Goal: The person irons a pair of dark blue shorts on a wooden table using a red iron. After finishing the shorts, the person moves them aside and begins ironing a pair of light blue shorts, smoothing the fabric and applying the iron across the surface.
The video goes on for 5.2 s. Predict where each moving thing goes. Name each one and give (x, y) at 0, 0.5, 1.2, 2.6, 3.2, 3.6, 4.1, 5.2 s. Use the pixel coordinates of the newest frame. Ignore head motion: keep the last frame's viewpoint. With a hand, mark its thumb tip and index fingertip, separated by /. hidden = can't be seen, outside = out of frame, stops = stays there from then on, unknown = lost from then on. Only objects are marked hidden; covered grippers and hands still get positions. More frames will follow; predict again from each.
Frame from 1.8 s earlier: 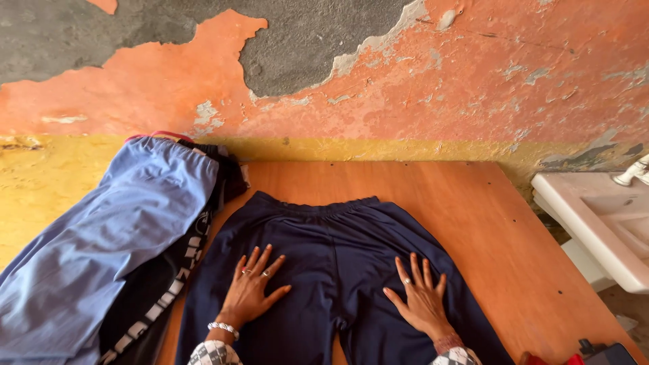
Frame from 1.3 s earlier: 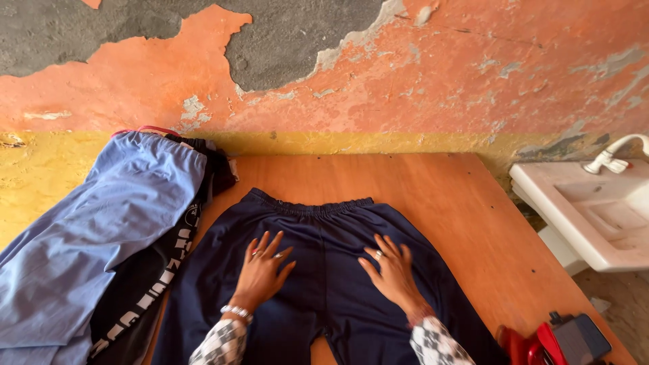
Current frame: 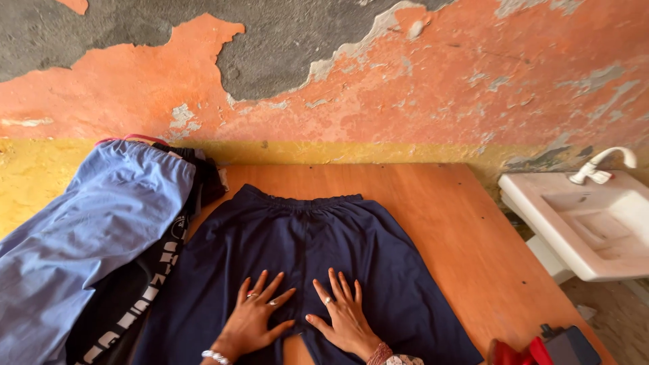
red iron: (519, 354) (519, 354) outside (384, 289) (375, 297) (379, 280) (368, 273) (343, 272)
left hand: (294, 323)/(294, 288) (330, 300)/(326, 273) (331, 302)/(323, 276) (321, 300)/(316, 274) (326, 302)/(313, 278) (319, 299)/(307, 276) (317, 302)/(307, 279) (316, 304)/(304, 281)
right hand: (307, 317)/(316, 279) (325, 303)/(331, 270) (523, 343)/outside (374, 250)/(380, 233) (362, 270)/(360, 243) (367, 246)/(375, 225) (362, 237)/(368, 220) (336, 245)/(333, 223)

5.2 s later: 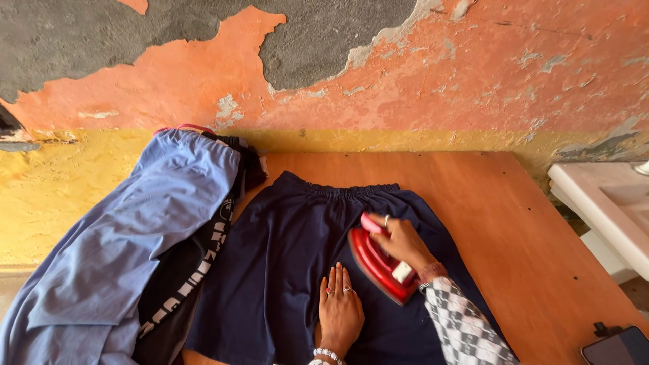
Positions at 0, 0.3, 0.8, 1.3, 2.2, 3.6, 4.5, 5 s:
red iron: (381, 262) (384, 254) (376, 240) (384, 234) (406, 257) (415, 275) (393, 247) (376, 256)
right hand: (374, 234)/(371, 213) (376, 226)/(379, 208) (374, 211)/(379, 197) (387, 202)/(396, 191) (405, 224)/(410, 208) (414, 241)/(413, 222) (393, 213)/(396, 198) (373, 223)/(373, 210)

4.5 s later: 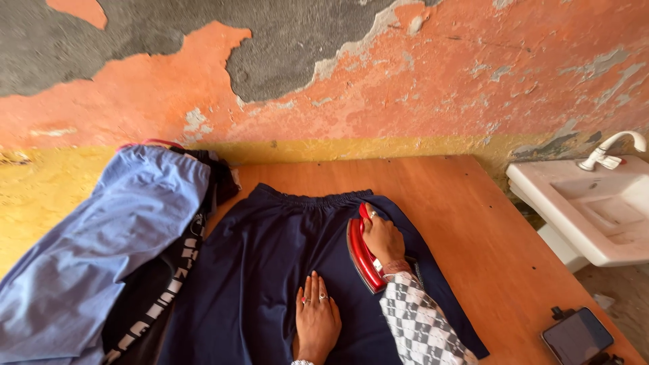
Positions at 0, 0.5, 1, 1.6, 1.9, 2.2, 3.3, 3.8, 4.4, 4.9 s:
red iron: (367, 250) (351, 261) (346, 279) (345, 285) (343, 269) (344, 277) (349, 282) (294, 297) (288, 295) (277, 296)
left hand: (330, 297)/(317, 278) (341, 294)/(308, 272) (326, 285)/(297, 267) (319, 287)/(291, 271) (327, 297)/(305, 283) (318, 302)/(312, 296) (279, 324)/(249, 303) (254, 333)/(229, 322) (256, 335)/(223, 329) (252, 338)/(222, 329)
right hand: (366, 217)/(368, 203) (347, 228)/(347, 216) (339, 253)/(330, 238) (335, 260)/(323, 243) (334, 242)/(330, 224) (337, 250)/(328, 231) (342, 261)/(331, 239) (279, 271)/(269, 256) (275, 272)/(262, 256) (261, 281)/(247, 266)

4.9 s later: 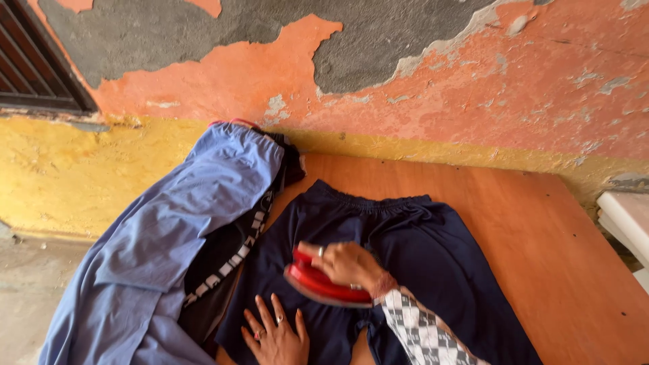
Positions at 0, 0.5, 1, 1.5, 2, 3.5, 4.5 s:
red iron: (327, 278) (317, 267) (308, 265) (307, 263) (295, 265) (324, 232) (330, 234)
left hand: (297, 312)/(271, 297) (297, 308)/(264, 295) (297, 311)/(259, 303) (298, 313)/(260, 304) (297, 314)/(259, 307) (294, 284)/(273, 268) (293, 293)/(270, 276)
right hand: (314, 261)/(302, 244) (306, 247)/(297, 226) (295, 245)/(287, 223) (293, 243)/(286, 221) (282, 245)/(284, 227) (323, 200)/(329, 195) (330, 204)/(335, 194)

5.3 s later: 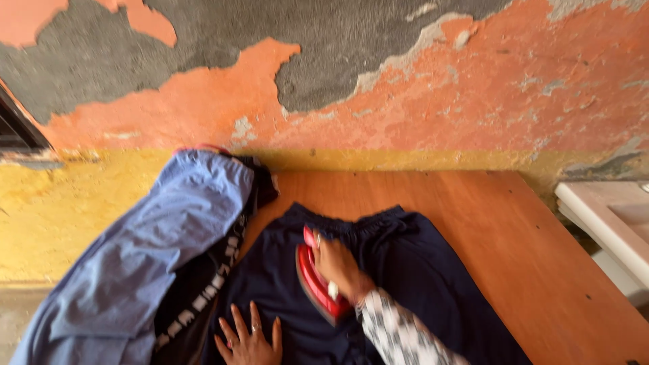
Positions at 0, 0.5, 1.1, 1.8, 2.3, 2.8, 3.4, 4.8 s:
red iron: (320, 278) (368, 263) (374, 277) (362, 286) (369, 291) (367, 292) (359, 309) (292, 340)
left hand: (277, 320)/(250, 307) (271, 328)/(239, 314) (270, 327)/(238, 313) (299, 287)/(278, 266) (295, 268)/(267, 245) (292, 277)/(269, 258) (278, 271)/(274, 264) (271, 267)/(266, 260)
right hand: (315, 245)/(316, 230) (361, 236)/(358, 225) (365, 254)/(360, 240) (348, 268)/(354, 262) (355, 272)/(362, 265) (353, 272)/(360, 265) (349, 304)/(351, 286) (276, 340)/(284, 319)

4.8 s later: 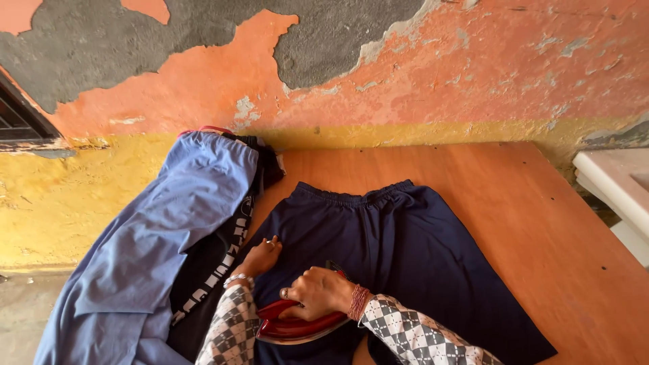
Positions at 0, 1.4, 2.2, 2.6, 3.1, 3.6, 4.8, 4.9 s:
dark blue shorts: (370, 272) (370, 272) (357, 271) (334, 285) (358, 287) (348, 282) (377, 279) (375, 268)
red iron: (299, 317) (389, 271) (466, 281) (477, 280) (487, 275) stops
left hand: (278, 245)/(274, 238) (279, 250)/(265, 232) (340, 259)/(336, 240) (312, 293)/(318, 280) (340, 254)/(338, 237) (306, 240)/(281, 222) (350, 173)/(347, 177) (353, 159)/(355, 165)
right hand: (283, 318)/(291, 297) (381, 240)/(395, 242) (462, 242)/(475, 253) (471, 244)/(486, 247) (405, 235)/(413, 218) (397, 235)/(411, 218) (409, 310)/(415, 296) (431, 293)/(436, 279)

